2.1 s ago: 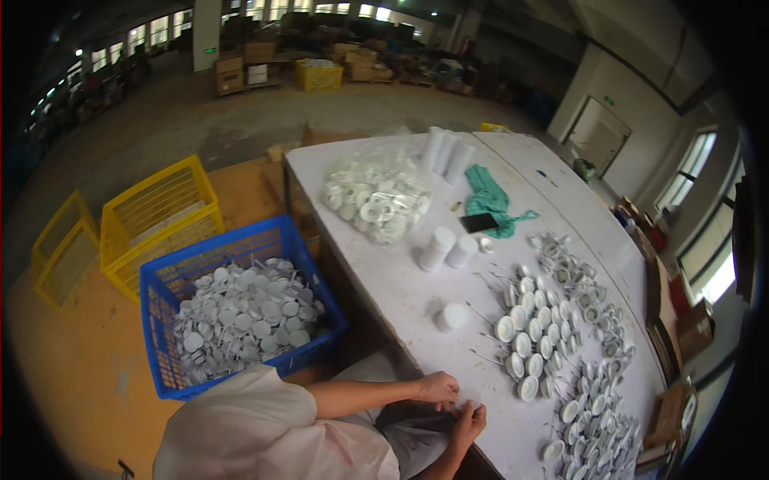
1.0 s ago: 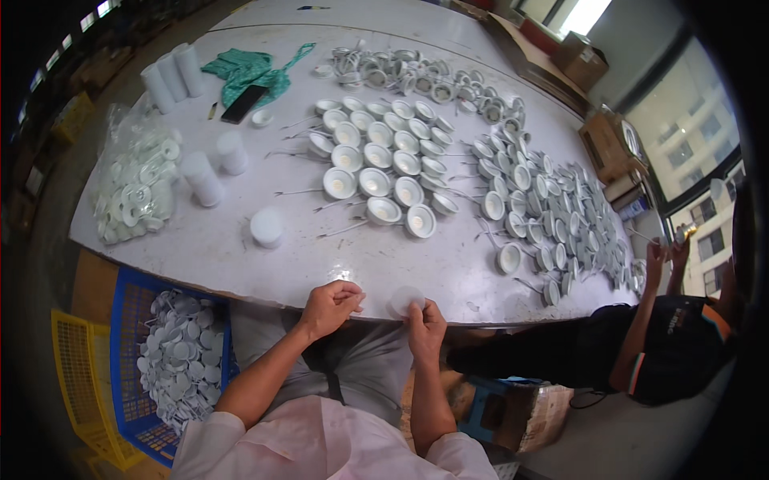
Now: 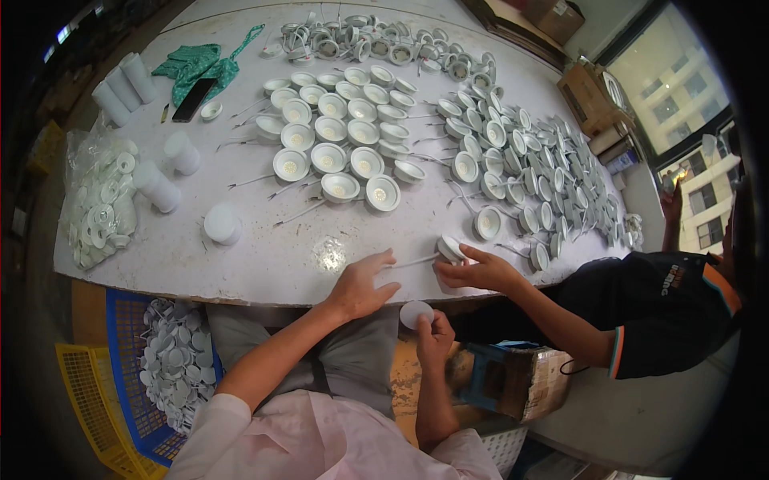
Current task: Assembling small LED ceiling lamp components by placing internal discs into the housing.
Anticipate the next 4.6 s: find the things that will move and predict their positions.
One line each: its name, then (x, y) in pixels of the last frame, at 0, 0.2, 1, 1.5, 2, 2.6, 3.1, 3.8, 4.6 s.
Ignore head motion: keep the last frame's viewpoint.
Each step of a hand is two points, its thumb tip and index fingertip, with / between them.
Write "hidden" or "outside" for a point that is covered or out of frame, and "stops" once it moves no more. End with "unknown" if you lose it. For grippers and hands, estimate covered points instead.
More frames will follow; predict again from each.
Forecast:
translucent white diffuser disc: (416, 314) (435, 316) (454, 315) (408, 286) (372, 285) (341, 281) (323, 284) (195, 324) hidden
round white LED lamp housing: (449, 248) (449, 248) (445, 221) (334, 303) (272, 307) (235, 312) (210, 324) (175, 332) hidden
left hand: (394, 287)/(391, 255) (429, 278)/(415, 232) (436, 232)/(419, 198) (390, 307)/(368, 257) (364, 321)/(354, 264) (341, 289)/(330, 262) (318, 291)/(314, 266) (194, 328)/(183, 319) (138, 199)/(150, 191)
right hand: (420, 317)/(418, 314) (437, 320)/(436, 317) (460, 317)/(461, 310) (416, 287)/(413, 272) (378, 284)/(376, 267) (350, 281)/(351, 266) (333, 282)/(336, 271) (260, 264)/(271, 216) (233, 239)/(228, 202)

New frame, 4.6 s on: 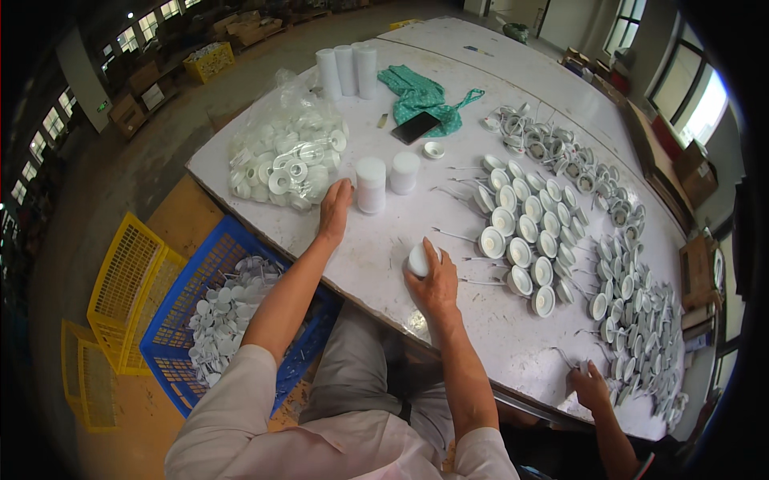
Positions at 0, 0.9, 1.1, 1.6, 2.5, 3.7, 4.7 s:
short stack of white discs: (422, 260) (449, 292) (445, 292) (452, 293) stops
tall stack of white discs: (371, 185) (401, 212) stops
round white LED lamp housing: hidden (585, 365) (585, 365) (585, 365) (479, 359) (421, 339) (434, 341)
translucent white diffuser disc: hidden hidden hidden hidden hidden (473, 294) (462, 345)
left hand: (343, 182)/(349, 182) (382, 183)/(393, 186) (380, 183)/(392, 187) (344, 232)/(354, 225) (463, 387)/(485, 342) (420, 366)/(420, 320) (432, 368)/(436, 320)
right hand: (412, 272)/(428, 241) (436, 304)/(455, 272) (431, 308)/(456, 270) (531, 345)/(566, 333) (463, 374)/(507, 338) (485, 295)/(478, 309) (473, 347)/(467, 338)

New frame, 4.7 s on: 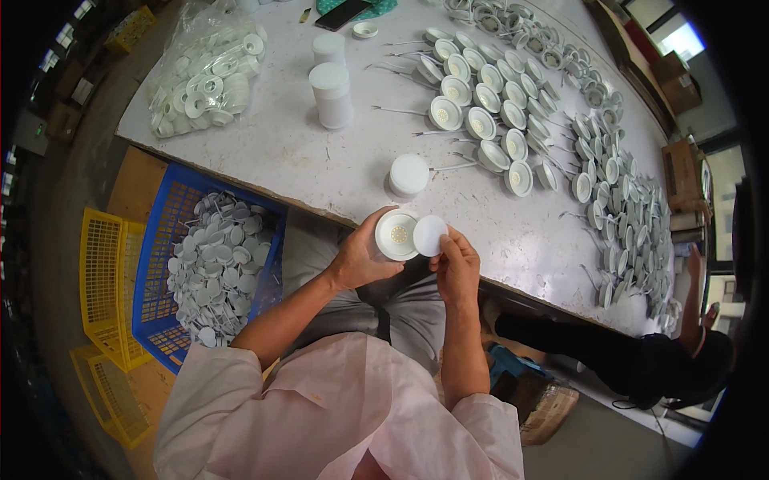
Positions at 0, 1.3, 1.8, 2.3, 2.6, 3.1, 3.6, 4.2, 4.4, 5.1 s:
round white LED lamp housing: (398, 235) (392, 234) (391, 234) (389, 233) (389, 234) (362, 236) hidden hidden hidden hidden
translucent white diffuser disc: (430, 235) (392, 233) (391, 233) (389, 232) (389, 233) (362, 235) hidden hidden hidden hidden
translucent white diffuser disc: hidden hidden hidden hidden hidden hidden (411, 170) (422, 178) (419, 175) (435, 223)
left hand: (399, 267)/(394, 210) (393, 239)/(390, 211) (391, 237)/(387, 211) (390, 236)/(386, 211) (390, 235)/(386, 212) (365, 240)/(357, 214) (204, 268)/(197, 265) (357, 244)/(362, 238) (386, 223)/(391, 212) (429, 226)/(426, 226)
right hand: (443, 237)/(436, 227) (410, 236)/(407, 222) (407, 235)/(405, 221) (400, 236)/(403, 221) (401, 235)/(404, 222) (394, 234)/(398, 220) (418, 175)/(428, 166) (438, 179)/(435, 181) (437, 177)/(433, 178) (442, 223)/(436, 222)

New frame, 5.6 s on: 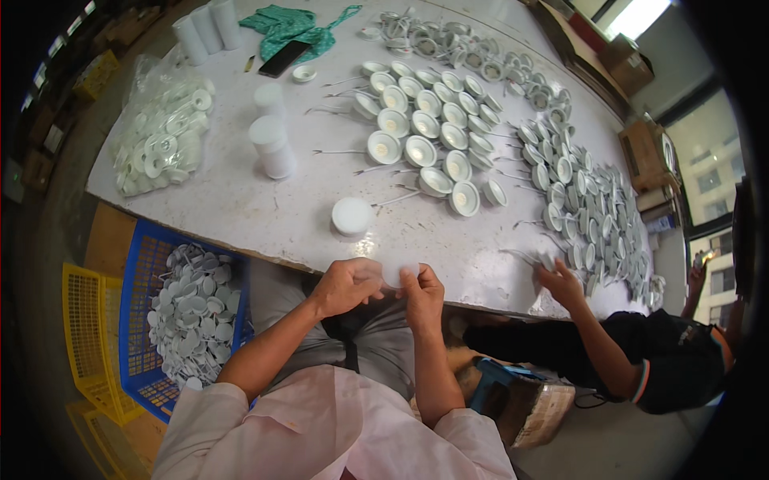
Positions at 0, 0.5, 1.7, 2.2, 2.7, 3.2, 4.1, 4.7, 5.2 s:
translucent white diffuser disc: (398, 271) (539, 267) (475, 266) (441, 262) (431, 261) (415, 263) hidden hidden hidden
round white LED lamp housing: hidden (521, 237) (453, 257) (439, 261) (430, 261) (415, 263) hidden hidden hidden
translucent white diffuser disc: hidden hidden hidden hidden hidden hidden (361, 212) (388, 241) (405, 278)
left hand: (377, 280)/(381, 277) (443, 283)/(445, 270) (461, 281)/(450, 235) (444, 293)/(440, 240) (432, 269)/(429, 241) (411, 268)/(413, 243) (174, 321)/(163, 315) (360, 269)/(362, 262) (395, 280)/(390, 284)
right hand: (404, 269)/(401, 269) (540, 269)/(538, 265) (482, 270)/(479, 264) (450, 262)/(451, 250) (438, 261)/(440, 247) (421, 264)/(424, 254) (366, 214)/(374, 207) (402, 245)/(398, 246) (411, 277)/(407, 282)

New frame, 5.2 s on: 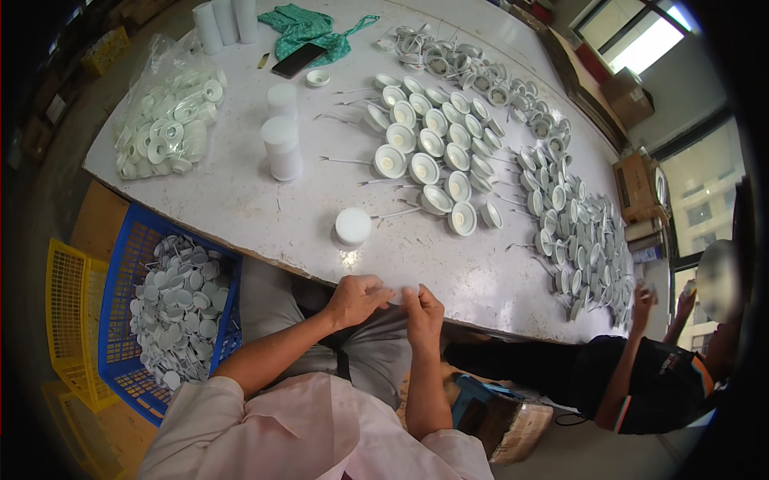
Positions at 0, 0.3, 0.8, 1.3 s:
translucent white diffuser disc: (399, 292) (412, 289) (537, 311) (543, 293)
left hand: (389, 292)/(383, 296) (388, 291)/(388, 291) (445, 307)/(449, 295) (445, 317)/(449, 304)
right hand: (405, 291)/(400, 295) (426, 295)/(417, 301) (540, 315)/(535, 311) (550, 292)/(547, 289)

